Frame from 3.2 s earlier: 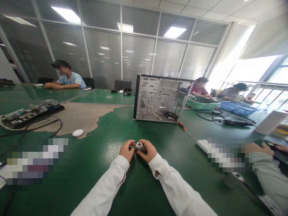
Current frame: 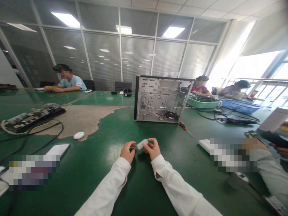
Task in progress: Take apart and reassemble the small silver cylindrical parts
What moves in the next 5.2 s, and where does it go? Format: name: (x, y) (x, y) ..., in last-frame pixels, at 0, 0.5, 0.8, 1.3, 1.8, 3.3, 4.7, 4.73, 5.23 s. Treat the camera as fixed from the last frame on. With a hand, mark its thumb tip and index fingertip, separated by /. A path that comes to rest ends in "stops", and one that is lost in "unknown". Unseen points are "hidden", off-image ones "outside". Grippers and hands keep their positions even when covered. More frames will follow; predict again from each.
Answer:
silver metal cylinder: (142, 145) (137, 147) (137, 146) (137, 147) (136, 146) (137, 147) (139, 148) (139, 148) (169, 160)
left hand: (133, 150)/(136, 144) (132, 152)/(136, 144) (132, 152)/(137, 144) (132, 151)/(136, 144) (133, 151)/(137, 144) (133, 151)/(136, 145) (133, 151)/(137, 146) (133, 152)/(138, 147) (139, 157)/(146, 151)
right hand: (144, 145)/(148, 141) (140, 155)/(138, 143) (141, 155)/(138, 145) (140, 155)/(138, 146) (138, 144)/(136, 142) (158, 144)/(156, 142) (152, 148)/(150, 142) (151, 150)/(148, 142) (165, 163)/(165, 151)

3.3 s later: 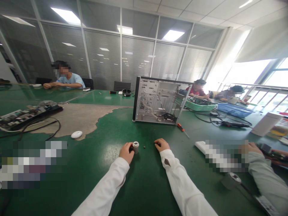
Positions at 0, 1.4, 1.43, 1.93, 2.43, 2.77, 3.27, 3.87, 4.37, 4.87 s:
silver metal cylinder: (136, 147) (137, 148) (137, 148) (168, 161) (205, 175) (246, 191) (236, 189) stops
left hand: (131, 152)/(135, 145) (131, 151)/(136, 146) (132, 152)/(137, 147) (138, 158)/(145, 151) (138, 157)/(144, 151) (138, 157)/(144, 150) (136, 155)/(141, 148) (134, 152)/(139, 147) stops
right hand: (157, 145)/(155, 143) (151, 148)/(148, 142) (149, 150)/(146, 143) (164, 164)/(163, 152) unknown

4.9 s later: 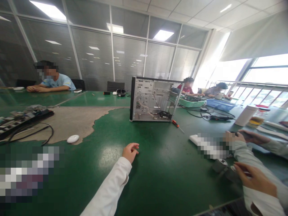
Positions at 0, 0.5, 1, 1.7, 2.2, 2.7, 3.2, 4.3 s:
silver metal cylinder: (220, 166) (220, 166) (220, 166) (209, 156) (139, 144) (135, 144) (138, 143) (134, 140)
left hand: (135, 151)/(139, 146) (135, 151)/(139, 146) (135, 151)/(139, 146) (135, 151)/(139, 146) (135, 150)/(136, 141) (131, 149)/(132, 141) (131, 150)/(133, 142) (131, 143)/(129, 141)
right hand: (235, 167)/(236, 164) (236, 170)/(239, 169) (224, 167)/(228, 162) (205, 159)/(202, 153) (142, 150)/(138, 143) (136, 151)/(134, 139) (136, 148)/(138, 139) (138, 144)/(139, 138)

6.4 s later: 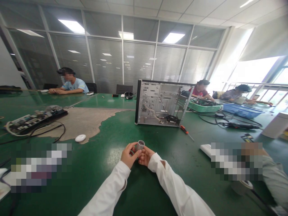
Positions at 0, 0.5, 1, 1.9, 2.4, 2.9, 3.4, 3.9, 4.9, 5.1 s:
silver metal cylinder: (140, 146) (139, 146) (134, 145) (137, 149) stops
left hand: (139, 150)/(139, 144) (139, 151)/(138, 142) (136, 148)/(132, 143) (139, 154)/(138, 149) (137, 155)/(138, 148) stops
right hand: (143, 144)/(139, 152) (142, 146)/(139, 151) (142, 147)/(139, 148) (140, 152)/(137, 145) (141, 155)/(138, 143) (140, 155)/(137, 148) (139, 155)/(137, 147) (139, 155)/(137, 148) (144, 147)/(143, 146) (146, 151)/(144, 150)

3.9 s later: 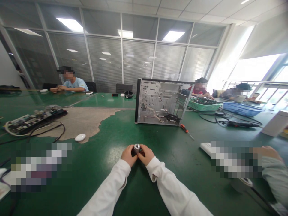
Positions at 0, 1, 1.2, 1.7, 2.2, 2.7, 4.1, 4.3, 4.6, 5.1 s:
silver metal cylinder: (137, 148) (137, 149) (137, 149) (137, 149) (137, 149) (137, 149) (167, 174) (219, 197) (267, 211) (255, 191)
right hand: (139, 154)/(136, 147) (144, 146)/(143, 145) (146, 150)/(144, 149) (153, 150)/(150, 146) (153, 148)/(150, 146) (152, 149)/(150, 146) (166, 180)/(165, 168) (211, 200)/(216, 189) (252, 206)/(265, 202) (253, 198)/(264, 189)

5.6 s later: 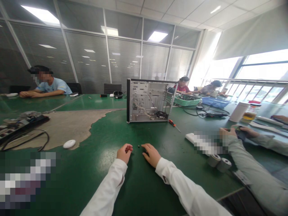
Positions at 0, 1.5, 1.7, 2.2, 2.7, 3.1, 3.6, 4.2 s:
silver metal cylinder: (214, 160) (214, 160) (214, 160) (214, 160) (214, 160) (213, 159) (163, 150) (133, 146)
right hand: (145, 154)/(141, 147) (227, 162)/(227, 156) (225, 161)/(225, 156) (228, 161)/(227, 158) (220, 160)/(223, 155) (210, 157)/(212, 154) (160, 151)/(160, 146) (136, 151)/(133, 140)

